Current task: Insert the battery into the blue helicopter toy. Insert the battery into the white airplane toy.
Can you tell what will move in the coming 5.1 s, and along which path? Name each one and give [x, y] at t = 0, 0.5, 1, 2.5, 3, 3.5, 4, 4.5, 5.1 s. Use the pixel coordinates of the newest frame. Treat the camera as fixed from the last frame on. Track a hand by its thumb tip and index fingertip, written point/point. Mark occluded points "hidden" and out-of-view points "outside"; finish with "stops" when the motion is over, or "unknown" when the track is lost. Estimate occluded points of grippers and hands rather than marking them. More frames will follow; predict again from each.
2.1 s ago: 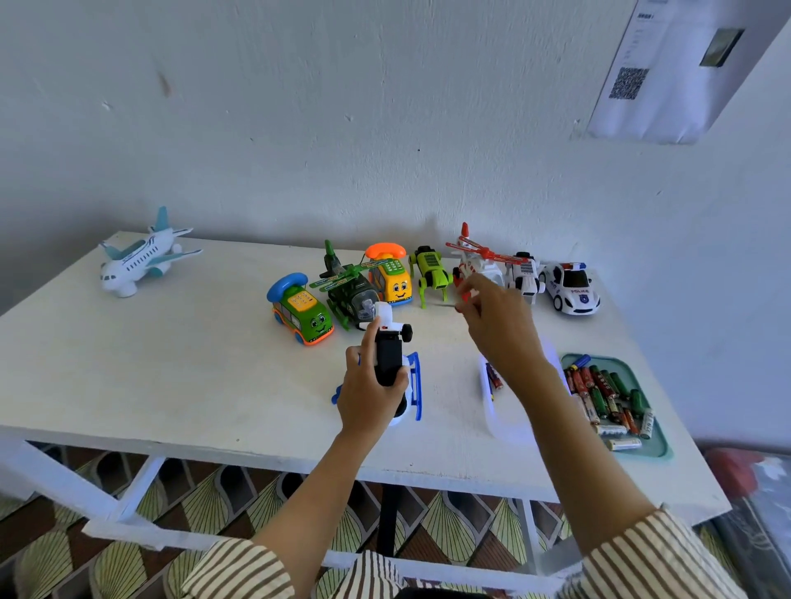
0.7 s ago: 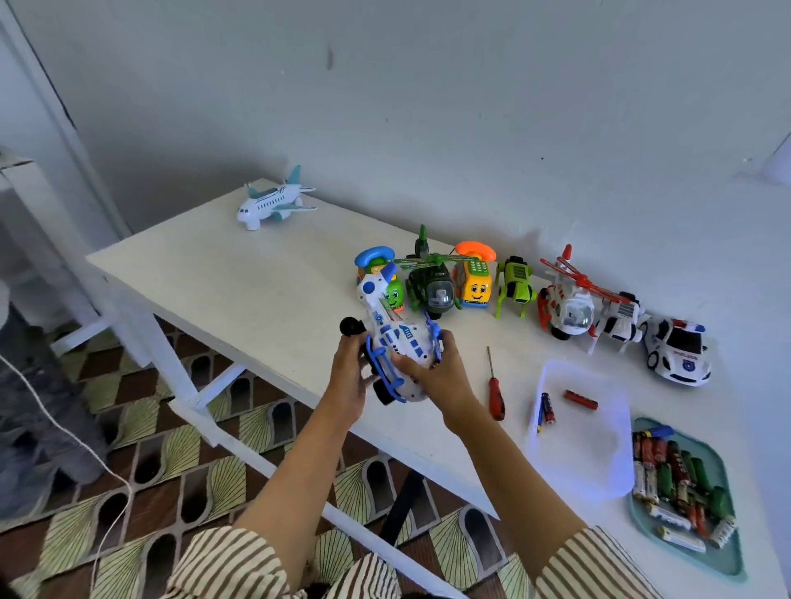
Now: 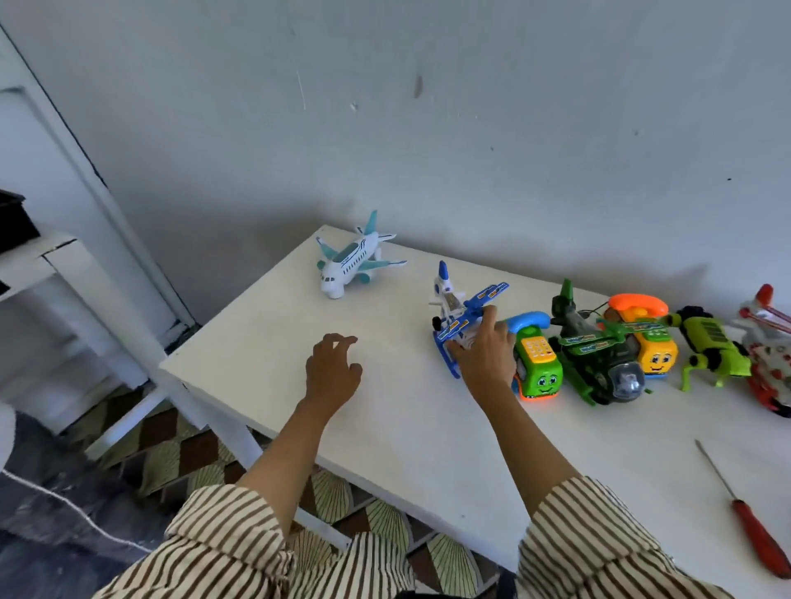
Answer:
white toy airplane: [353, 259] [353, 259] [355, 256] [615, 395] [649, 446] [653, 440] [682, 443] [673, 438] [662, 433]
red-handled screwdriver: [749, 519] [749, 519] hidden hidden hidden [737, 498] outside outside outside
white battery cover: hidden hidden hidden [632, 406] [662, 470] [666, 449] [698, 446] [688, 441] [676, 435]
left hand: [352, 365]/[352, 338] [324, 327]/[331, 313] [348, 282]/[332, 255] [683, 462]/[618, 315] [708, 517]/[639, 385] [704, 500]/[636, 375] [723, 498]/[669, 372] [714, 490]/[661, 370] [707, 482]/[646, 368]
right hand: [448, 343]/[485, 316] [390, 320]/[393, 298] [387, 347]/[383, 327] [677, 427]/[683, 400] [717, 485]/[711, 456] [766, 550]/[743, 515] outside outside outside

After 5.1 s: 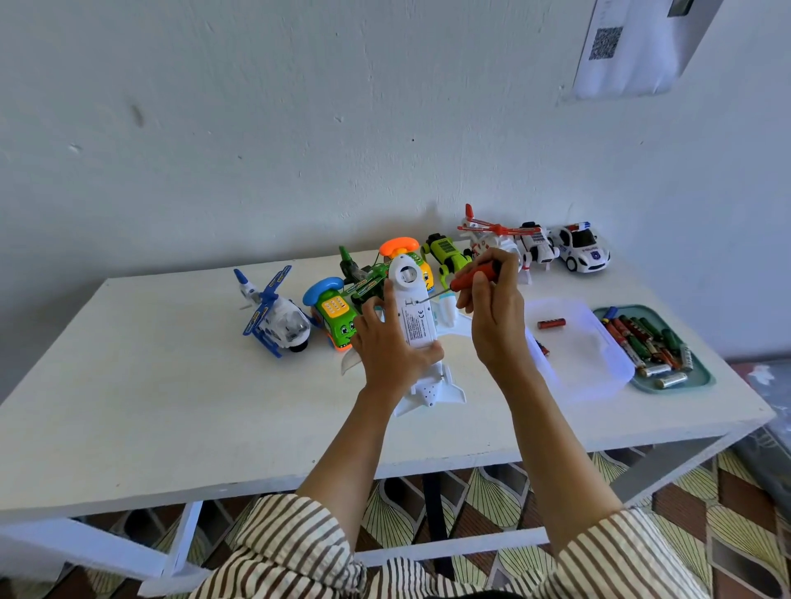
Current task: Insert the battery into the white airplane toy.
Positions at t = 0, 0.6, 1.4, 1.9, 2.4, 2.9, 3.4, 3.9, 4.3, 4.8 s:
red-handled screwdriver: [461, 282] [455, 283] [442, 275] [441, 281] [442, 279] [435, 280] stops
right hand: [479, 274]/[473, 268] [476, 276]/[469, 269] [462, 269]/[448, 253] [464, 264]/[457, 257] [471, 267]/[454, 249] [452, 259]/[436, 254] [461, 250]/[439, 255] [462, 253]/[446, 252] [447, 264]/[437, 243] [452, 254]/[441, 238]

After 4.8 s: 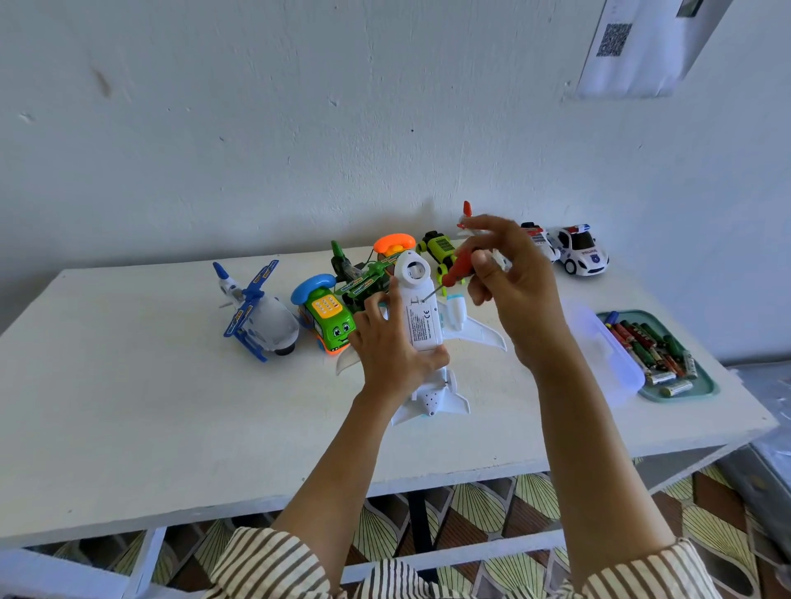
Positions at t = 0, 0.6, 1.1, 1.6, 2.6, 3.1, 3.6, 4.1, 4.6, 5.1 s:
right hand: [473, 251]/[461, 233] [481, 253]/[472, 238] [488, 253]/[473, 247] [490, 246]/[468, 246] [483, 236]/[463, 244] [478, 234]/[460, 243] [463, 248]/[457, 254] [469, 247]/[454, 254] [483, 243]/[468, 251] [470, 257]/[457, 258]

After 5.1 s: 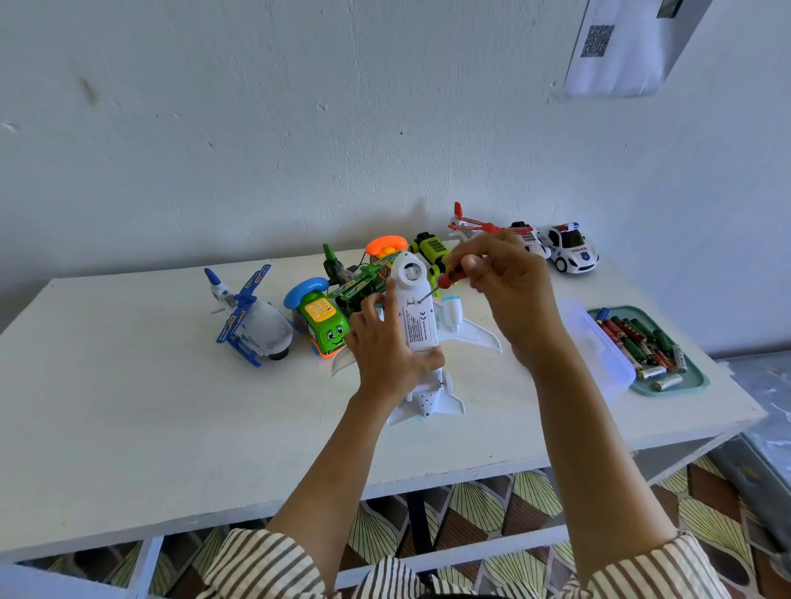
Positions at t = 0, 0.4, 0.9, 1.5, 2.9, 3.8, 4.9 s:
right hand: [460, 257]/[447, 259] [460, 244]/[447, 256] [457, 256]/[446, 248] [478, 255]/[473, 241] [468, 266]/[468, 246] [473, 254]/[458, 241] [477, 249]/[457, 245]

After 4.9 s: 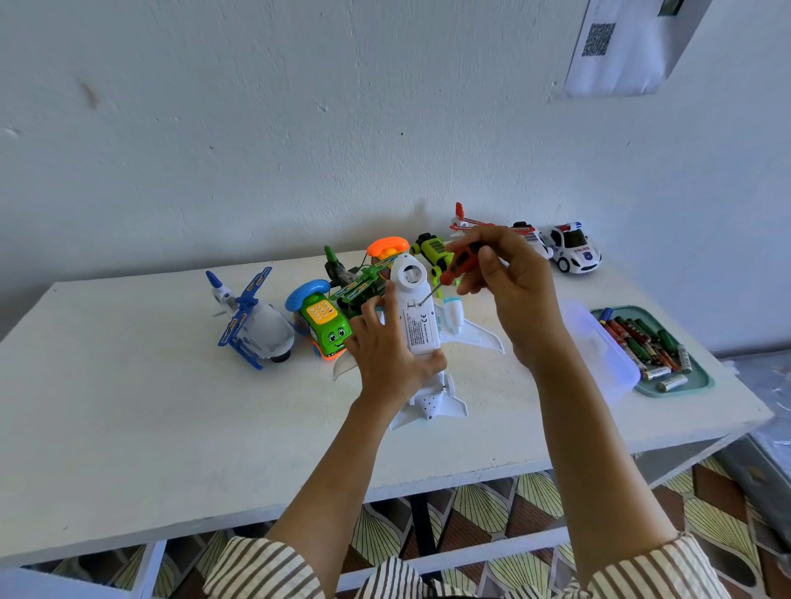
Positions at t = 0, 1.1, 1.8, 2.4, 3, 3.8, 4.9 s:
white toy airplane: [420, 332] [419, 333] [416, 333] [416, 332] [420, 333] [367, 333] [353, 344]
red-handled screwdriver: [449, 275] [452, 278] [452, 278] [446, 277] [454, 275] [483, 302] [467, 354]
white battery cover: [419, 329] [420, 329] [416, 330] [414, 331] [418, 330] [367, 331] [345, 342]
left hand: [441, 352]/[390, 287] [441, 352]/[389, 286] [438, 353]/[386, 286] [437, 353]/[385, 287] [441, 354]/[390, 286] [389, 346]/[331, 286] [379, 351]/[308, 297]
right hand: [479, 251]/[458, 247] [471, 250]/[459, 256] [481, 263]/[466, 244] [477, 252]/[458, 254] [466, 257]/[467, 245] [488, 311]/[474, 302] [355, 324]/[345, 316]

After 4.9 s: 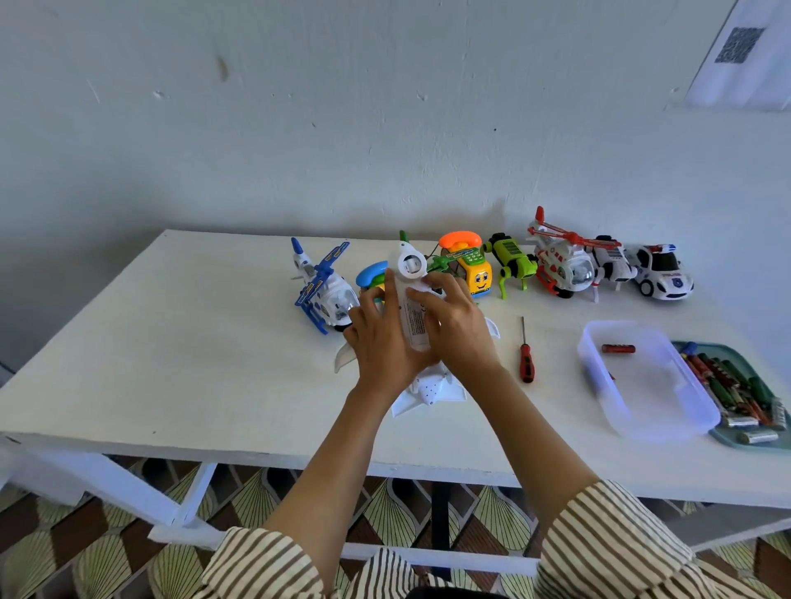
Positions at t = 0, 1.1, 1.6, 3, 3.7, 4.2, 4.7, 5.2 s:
white toy airplane: [418, 325] [399, 321] [391, 325] [381, 332] [494, 333] [552, 344] [568, 346] [574, 348]
white battery cover: [417, 319] [492, 328] [478, 386] [472, 385] hidden hidden hidden hidden
black AA battery: hidden [392, 317] [383, 321] [387, 321] [576, 302] [735, 382] hidden hidden
left hand: [441, 337]/[384, 273] [420, 336]/[365, 271] [413, 340]/[355, 276] [395, 334]/[350, 291] [525, 355]/[462, 274] [576, 365]/[519, 291] [595, 372]/[531, 291] [593, 372]/[548, 288]
right hand: [424, 306]/[415, 297] [494, 327]/[498, 317] [485, 407]/[483, 399] [373, 309]/[385, 316] [597, 292]/[600, 293] [746, 388]/[742, 384] [723, 354]/[714, 353] [588, 345]/[581, 355]

